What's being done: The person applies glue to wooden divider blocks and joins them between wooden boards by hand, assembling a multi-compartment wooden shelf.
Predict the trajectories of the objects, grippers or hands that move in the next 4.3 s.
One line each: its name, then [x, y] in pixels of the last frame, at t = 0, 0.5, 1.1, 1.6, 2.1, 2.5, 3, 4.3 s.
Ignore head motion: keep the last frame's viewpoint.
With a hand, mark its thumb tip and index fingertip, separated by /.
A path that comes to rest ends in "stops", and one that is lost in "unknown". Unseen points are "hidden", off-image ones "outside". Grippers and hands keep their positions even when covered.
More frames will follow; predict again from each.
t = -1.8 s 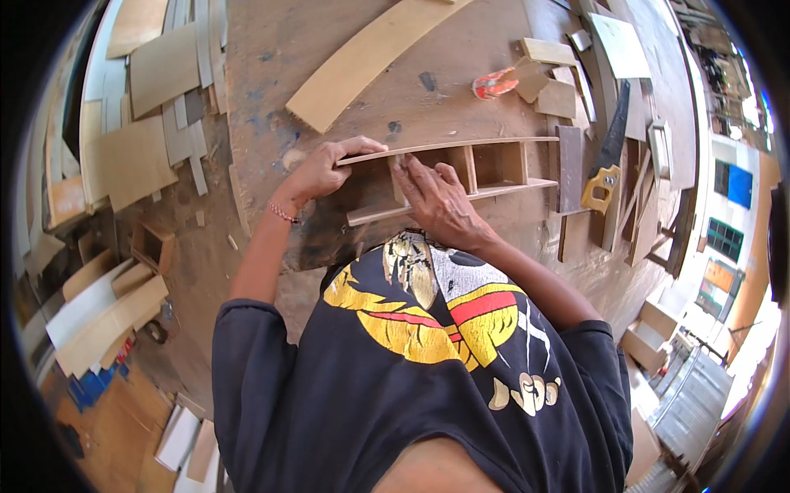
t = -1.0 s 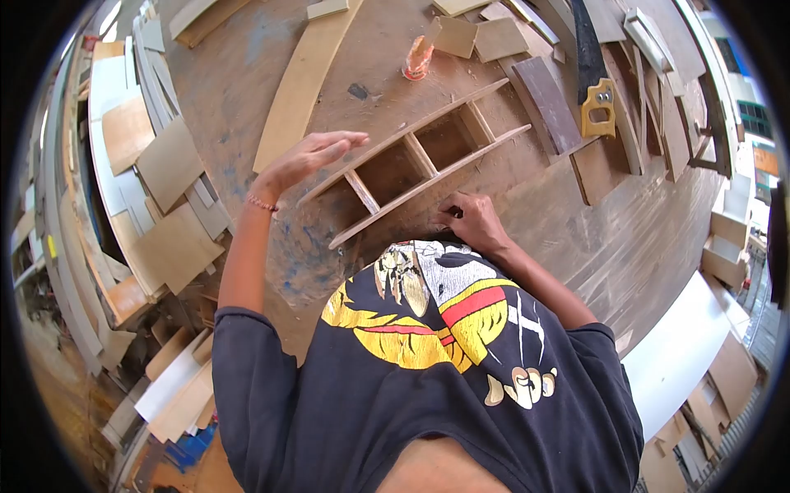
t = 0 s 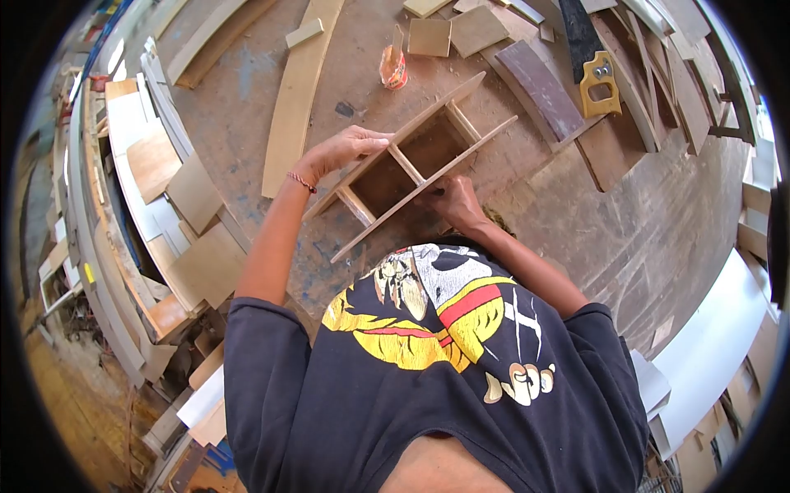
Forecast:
left hand: [388, 142]/[395, 139] [445, 99]/[441, 105] [440, 96]/[436, 103] [317, 217]/[283, 206] [344, 235]/[333, 228] [347, 210]/[335, 205] [343, 258]/[327, 274] [394, 196]/[394, 200]
right hand: [423, 198]/[421, 188] [461, 168]/[461, 163] [465, 171]/[465, 174] [451, 104]/[440, 93] [393, 164]/[358, 117] [396, 164]/[368, 123] [346, 151]/[349, 145] [373, 176]/[355, 167]

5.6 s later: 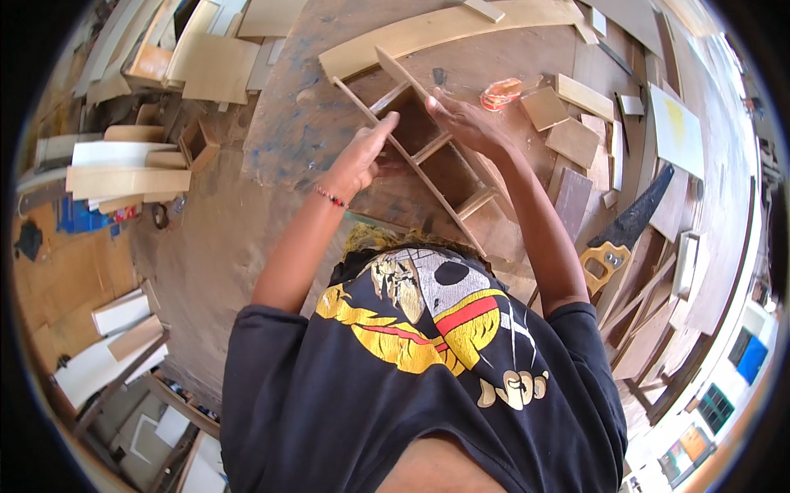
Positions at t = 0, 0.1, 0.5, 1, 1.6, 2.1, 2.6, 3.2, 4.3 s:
left hand: [398, 115]/[403, 130] [376, 116]/[381, 126] [369, 125]/[349, 107] [375, 142]/[364, 129] [400, 156]/[375, 134] [404, 148]/[378, 129] [380, 127]/[356, 111] [419, 187]/[399, 163] [427, 190]/[422, 153]
right hand: [430, 102]/[436, 98] [439, 94]/[439, 95] [447, 72]/[413, 67] [442, 75]/[397, 66] unknown

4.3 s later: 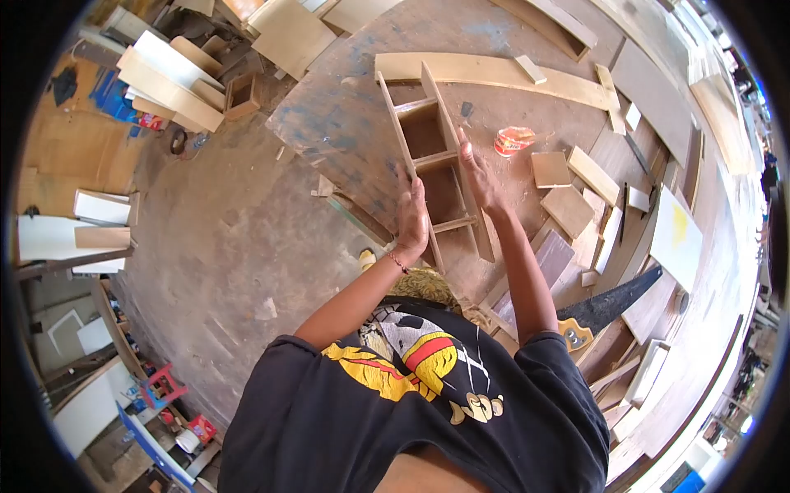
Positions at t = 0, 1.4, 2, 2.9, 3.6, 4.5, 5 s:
left hand: [415, 183]/[425, 160] [423, 179]/[405, 168] [425, 153]/[397, 123] [422, 136]/[383, 116] [388, 106]/[399, 116] [419, 179]/[423, 202] [428, 185]/[440, 203]
right hand: [468, 144]/[460, 132] [458, 172]/[460, 151] [433, 148]/[456, 114] [435, 151]/[469, 120] [451, 94]/[445, 111] [485, 147]/[476, 156] [463, 162]/[475, 163]

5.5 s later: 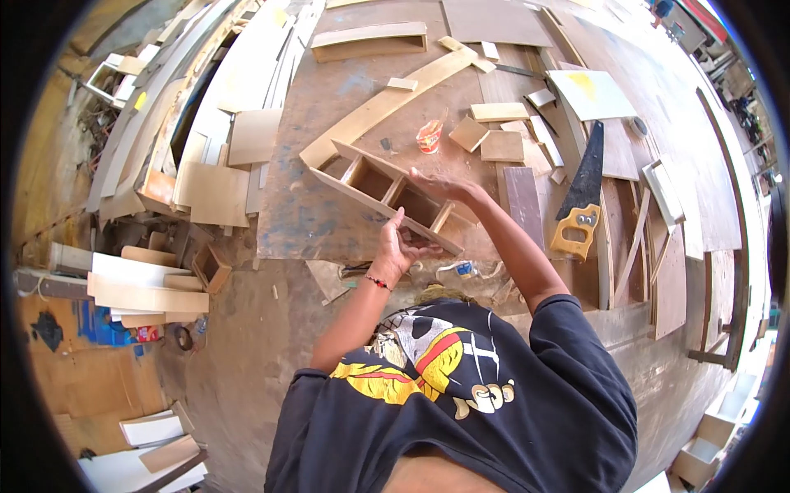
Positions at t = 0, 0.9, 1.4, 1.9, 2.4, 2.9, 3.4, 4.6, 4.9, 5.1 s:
left hand: [399, 206]/[418, 215] [424, 211]/[436, 213] [398, 217]/[399, 213] [299, 181]/[299, 176] [302, 167]/[311, 161] [301, 166]/[317, 157] [302, 167]/[317, 158] [309, 158]/[320, 156] [339, 166]/[343, 151] [345, 170]/[349, 156]
right hand: [409, 173]/[418, 175] [419, 173]/[430, 175] [428, 156]/[429, 150] [418, 181]/[419, 177] [355, 178]/[360, 178] [339, 175]/[355, 185] [337, 175]/[349, 182] [337, 172]/[354, 183] [386, 165]/[395, 170] [388, 181]/[400, 187]

